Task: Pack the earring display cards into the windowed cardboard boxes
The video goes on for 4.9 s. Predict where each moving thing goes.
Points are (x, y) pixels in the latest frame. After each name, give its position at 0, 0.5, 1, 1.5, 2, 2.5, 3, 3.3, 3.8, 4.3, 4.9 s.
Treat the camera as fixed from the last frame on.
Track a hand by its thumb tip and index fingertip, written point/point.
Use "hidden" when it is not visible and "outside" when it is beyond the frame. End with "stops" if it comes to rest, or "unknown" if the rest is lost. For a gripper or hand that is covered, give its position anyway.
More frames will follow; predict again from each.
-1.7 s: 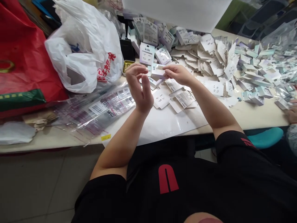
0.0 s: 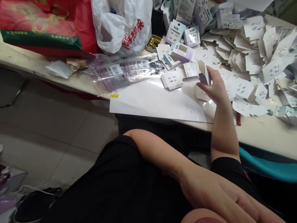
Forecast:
mint and lavender windowed box: (203, 73) (227, 61) (196, 48) (163, 30) (170, 45) (173, 45) (189, 56) (191, 56) (184, 52) (185, 63) (189, 68)
white earring display card: (173, 79) (173, 79) (173, 79) (173, 79) (185, 74) (190, 63) (194, 72) (193, 73) (200, 65) (193, 75) (195, 79)
right hand: (196, 84)/(203, 66) (237, 66)/(204, 63) unknown

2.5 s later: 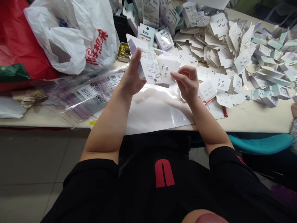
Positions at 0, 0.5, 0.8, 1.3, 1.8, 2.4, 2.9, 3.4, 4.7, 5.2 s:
mint and lavender windowed box: (146, 61) (161, 74) (163, 75) (158, 67) (163, 76) (166, 81) (169, 85) (166, 76) (168, 78) (167, 82)
white earring display card: (168, 71) (175, 80) (174, 81) (179, 72) (174, 82) (177, 86) (177, 89) hidden hidden hidden
left hand: (138, 58)/(155, 57) (164, 94)/(168, 72) (163, 100)/(169, 74) (162, 80)/(155, 53) (161, 80)/(164, 63) (163, 80)/(169, 70) (166, 87)/(171, 74) (168, 88)/(166, 65) (169, 77)/(174, 57) (164, 70)/(172, 57)
right hand: (171, 79)/(166, 71) (190, 60)/(164, 78) (184, 65)/(163, 79) (189, 59)/(171, 71) (176, 67)/(167, 82) (177, 70)/(170, 87) (179, 68)/(169, 90) (169, 75)/(172, 79) (161, 91)/(165, 70) (162, 91)/(164, 72)

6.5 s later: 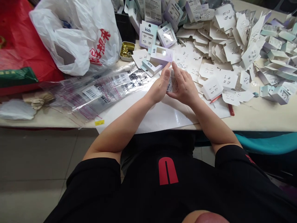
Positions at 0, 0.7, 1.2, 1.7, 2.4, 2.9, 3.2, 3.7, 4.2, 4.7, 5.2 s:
mint and lavender windowed box: (171, 81) (170, 71) (174, 72) (175, 74) (173, 33) outside stops
mint and lavender windowed box: (181, 64) (181, 64) (181, 64) (181, 64) (181, 64) (181, 64) (173, 60) (154, 59) (156, 65) (150, 59) (160, 68)
white earring display card: hidden hidden hidden hidden hidden hidden hidden hidden hidden (175, 59) (179, 65)
left hand: (168, 68)/(171, 63) (153, 54)/(164, 60) (162, 61)/(171, 60) (163, 63)/(175, 67) (137, 48)/(153, 56) (140, 46)/(157, 59) (146, 48)/(153, 51) (158, 59)/(162, 54) (158, 57)/(165, 60) (139, 41)/(159, 52) (158, 66)/(167, 66)
right hand: (167, 90)/(169, 65) (170, 85)/(169, 68) (185, 64)/(176, 75) (179, 70)/(176, 70) (160, 40)/(157, 45) (177, 87)/(176, 59) (169, 78)/(172, 58) (193, 70)/(200, 53) (210, 64)/(204, 62) (186, 61)/(179, 60) (186, 62)/(180, 59)

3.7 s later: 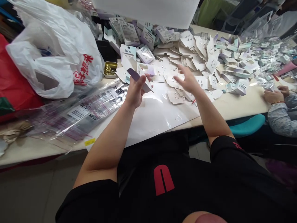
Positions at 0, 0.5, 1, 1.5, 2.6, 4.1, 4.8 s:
mint and lavender windowed box: (138, 76) (141, 80) (132, 78) (148, 84) (156, 86) (163, 90) (162, 87)
white earring display card: hidden hidden (155, 72) (159, 77) (170, 73) (163, 80) (164, 79)
left hand: (141, 75)/(143, 70) (141, 73)/(147, 74) (122, 63)/(141, 69) (142, 81)/(150, 79) (135, 68)/(151, 77) (161, 109)/(159, 79) (164, 107)/(159, 78)
right hand: (172, 79)/(175, 65) (184, 73)/(179, 71) (164, 73)/(159, 73) (164, 74)/(159, 72) (173, 78)/(163, 63) (167, 70)/(156, 79) (170, 69)/(156, 78)

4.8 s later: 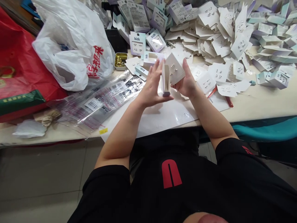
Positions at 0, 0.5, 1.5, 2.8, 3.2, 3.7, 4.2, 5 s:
mint and lavender windowed box: (166, 79) (152, 72) (158, 77) (166, 85) (159, 72) (161, 77) (162, 80) (158, 75)
white earring display card: (175, 69) (173, 69) (172, 83) (176, 88) hidden hidden hidden hidden
left hand: (173, 102)/(169, 68) (160, 83)/(148, 60) (160, 80)/(154, 63) (164, 87)/(164, 72) (163, 85)/(154, 60) (168, 89)/(160, 66) (168, 88)/(161, 67) unknown
right hand: (182, 55)/(166, 68) (185, 53)/(166, 67) (170, 70)/(164, 84) (178, 61)/(169, 92) (170, 74)/(169, 74) (162, 82)/(168, 77) (160, 82)/(163, 76) (164, 79)/(160, 73)

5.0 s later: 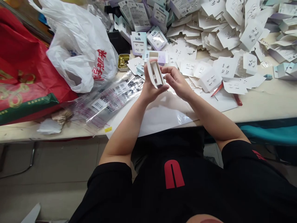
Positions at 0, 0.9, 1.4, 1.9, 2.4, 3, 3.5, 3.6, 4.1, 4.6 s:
mint and lavender windowed box: (156, 74) (163, 78) (166, 80) (163, 74) (164, 75) (165, 76) (168, 71) (168, 70) (168, 71) (169, 73)
right hand: (162, 79)/(160, 72) (155, 91)/(159, 71) (157, 91)/(160, 69) (161, 88)/(161, 61) (163, 90)/(162, 63) (165, 89)/(161, 63) (165, 84)/(167, 57) (166, 84)/(167, 56) (163, 84)/(166, 54) (174, 66)/(169, 73)

